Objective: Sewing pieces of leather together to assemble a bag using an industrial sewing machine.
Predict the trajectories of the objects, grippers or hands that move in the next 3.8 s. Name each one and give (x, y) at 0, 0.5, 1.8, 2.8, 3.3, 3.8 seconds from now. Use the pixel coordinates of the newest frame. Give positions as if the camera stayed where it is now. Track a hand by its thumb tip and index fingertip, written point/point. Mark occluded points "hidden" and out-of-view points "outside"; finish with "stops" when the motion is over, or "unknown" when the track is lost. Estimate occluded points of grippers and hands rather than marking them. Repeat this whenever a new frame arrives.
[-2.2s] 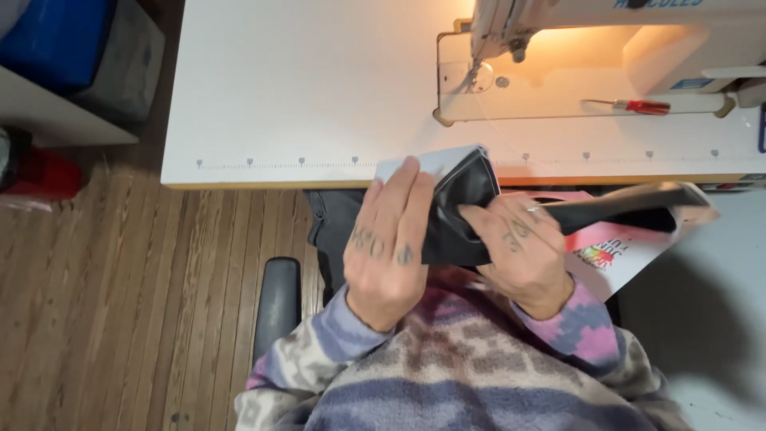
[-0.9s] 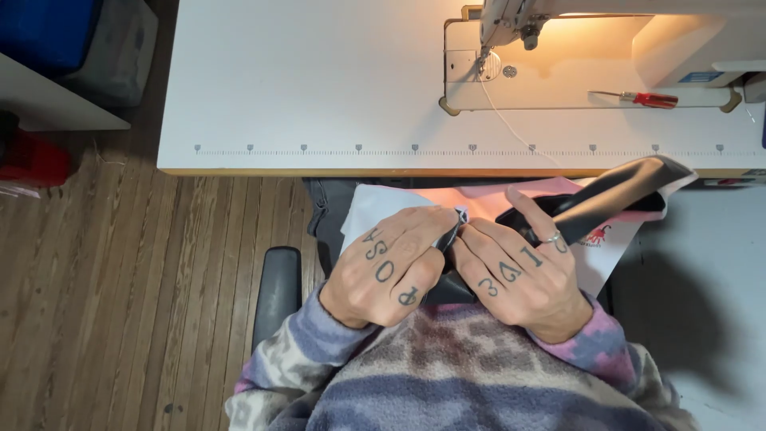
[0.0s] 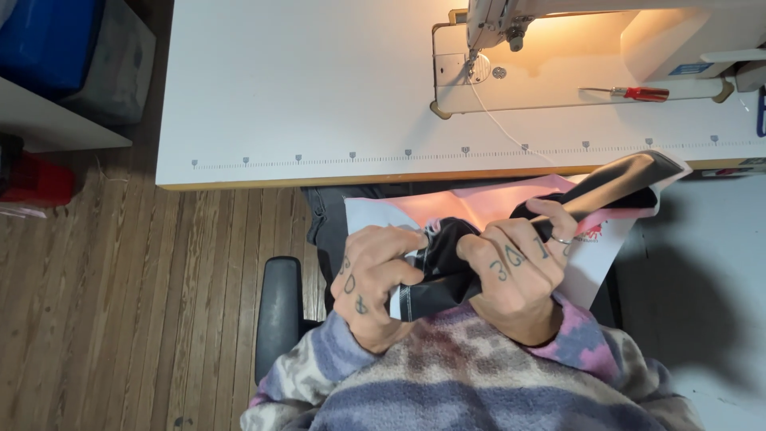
pink, white and black leather bag: (509, 221) (508, 216) (503, 205) (468, 209) (476, 221) (506, 213)
left hand: (446, 274)/(414, 269) (419, 281)/(415, 251) (381, 250)/(396, 236) (242, 185)/(225, 207) (305, 168)/(311, 187) (290, 113)/(295, 142)
right hand: (468, 237)/(471, 245) (487, 230)/(492, 227) (454, 200)/(448, 175) (699, 170)/(677, 178) (684, 223)/(678, 218) unknown

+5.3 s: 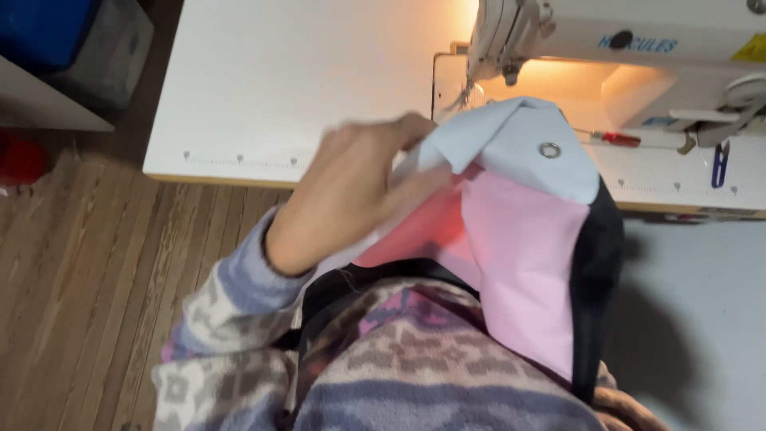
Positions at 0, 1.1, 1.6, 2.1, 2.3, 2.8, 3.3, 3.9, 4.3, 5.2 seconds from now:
pink, white and black leather bag: (509, 233) hidden (639, 247) (511, 198) (483, 200) (434, 265) (480, 349) (458, 330) (402, 296) (335, 318)
left hand: (436, 163)/(426, 143) (396, 108)/(439, 121) (436, 159)/(454, 157) (244, 77)/(263, 90) (253, 90)/(266, 94) (203, 173)/(231, 188) (326, 264)/(322, 257) (321, 284)/(321, 261) (286, 286)/(275, 267) (245, 304)/(229, 282)

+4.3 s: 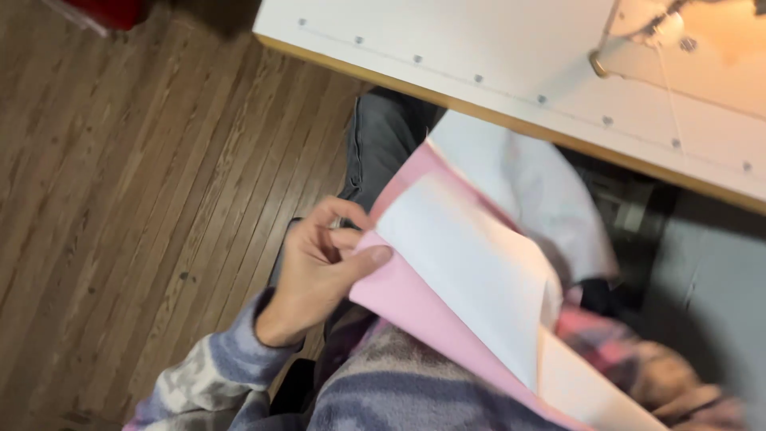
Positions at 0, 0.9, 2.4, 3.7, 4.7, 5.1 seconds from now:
pink, white and black leather bag: (497, 269) (465, 335) (530, 325) (519, 286) (523, 287) (525, 302)
left hand: (381, 248)/(370, 221) (349, 288)/(331, 255) (428, 291)/(429, 296) (450, 318)/(456, 305) (418, 329)/(452, 294) (467, 351)/(485, 318)
right hand: (710, 176)/(677, 170) (633, 166)/(576, 176) (590, 183)/(599, 157) (487, 323)/(496, 298) (503, 330)/(490, 298) (512, 335)/(514, 305)

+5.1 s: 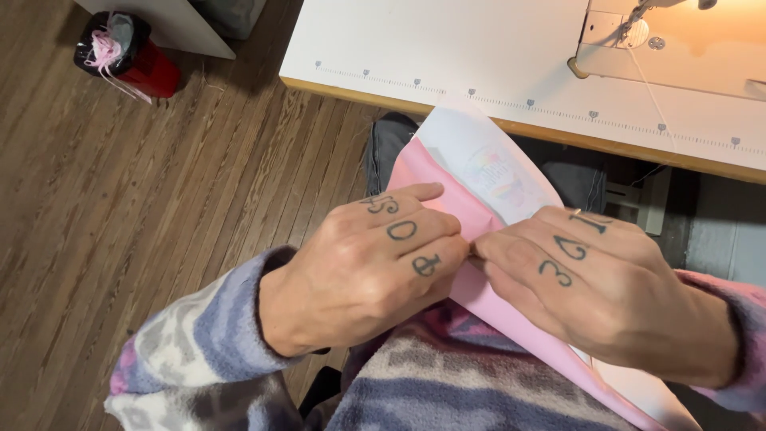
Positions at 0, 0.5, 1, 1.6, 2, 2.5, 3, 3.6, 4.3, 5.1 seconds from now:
pink, white and black leather bag: (497, 239) (601, 240) (538, 189) (538, 102) (582, 60) (574, 39) (575, 32) (572, 44) (574, 42) (584, 53)
left hand: (453, 282)/(462, 247) (522, 138)/(511, 127) (442, 117)/(439, 108) (458, 65)/(446, 63) (492, 74)/(496, 77) (495, 76)/(496, 68) (497, 73)/(503, 56) (510, 91)/(507, 82) (514, 88)/(513, 73) (510, 88)/(510, 85)
right hand: (494, 277)/(490, 246) (555, 188)/(544, 170) (494, 124)/(493, 109) (500, 71)/(502, 49) (513, 57)/(518, 27) (517, 47)/(519, 22) (524, 61)/(521, 27) (528, 73)/(520, 39) (544, 69)/(537, 36) (557, 96)/(546, 58)

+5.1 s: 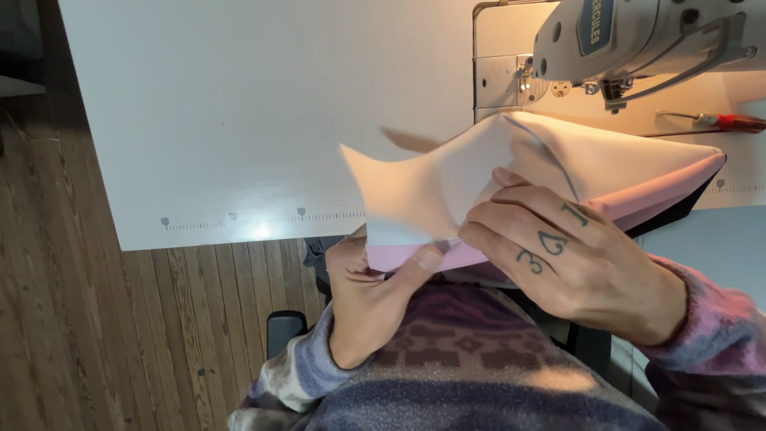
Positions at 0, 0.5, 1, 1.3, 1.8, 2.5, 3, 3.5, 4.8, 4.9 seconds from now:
pink, white and black leather bag: (521, 192) (514, 186) (530, 187) (528, 200) (545, 182) (522, 194) (484, 198) (484, 210) (505, 206) (510, 200)
left hand: (438, 251)/(436, 238) (423, 251)/(427, 238) (464, 272)/(461, 239) (439, 274)/(445, 247) (462, 246)/(465, 217) (434, 249)/(441, 222) (434, 247)/(428, 229) (438, 285)/(442, 259) (448, 306)/(456, 265) (448, 282)/(454, 253)
right hand: (498, 249)/(474, 214) (480, 269)/(447, 222) (493, 261)/(465, 224) (530, 252)/(537, 214) (485, 239)/(490, 222) (450, 283)/(429, 279) (469, 267)/(451, 253) (461, 292)/(440, 256) (478, 291)/(466, 270) (466, 284)/(459, 263)

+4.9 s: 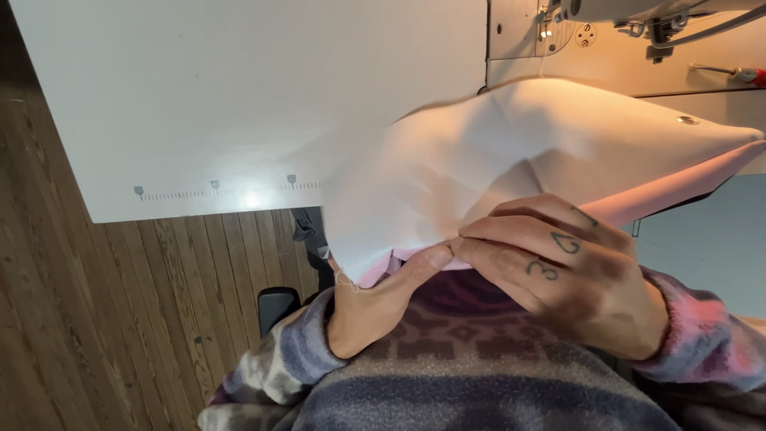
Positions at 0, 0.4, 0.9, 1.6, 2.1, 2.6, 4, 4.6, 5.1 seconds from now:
pink, white and black leather bag: (515, 174) (502, 178) (515, 179) (522, 163) (491, 227) (454, 242) (463, 270) (463, 281) (461, 280)
left hand: (446, 263)/(453, 232) (441, 266)/(443, 238) (367, 260)/(375, 267) (434, 251)/(432, 232) (379, 235)/(373, 233) (309, 244)/(313, 235) (339, 274)/(346, 249) (368, 308)/(372, 279) (354, 305)/(346, 282)
right hand: (466, 264)/(459, 243) (484, 272)/(454, 236) (502, 250)/(482, 223) (482, 246)/(471, 213) (749, 182)/(750, 186) outside (610, 227)/(614, 221) (592, 232)/(595, 225) (588, 242)/(591, 232)

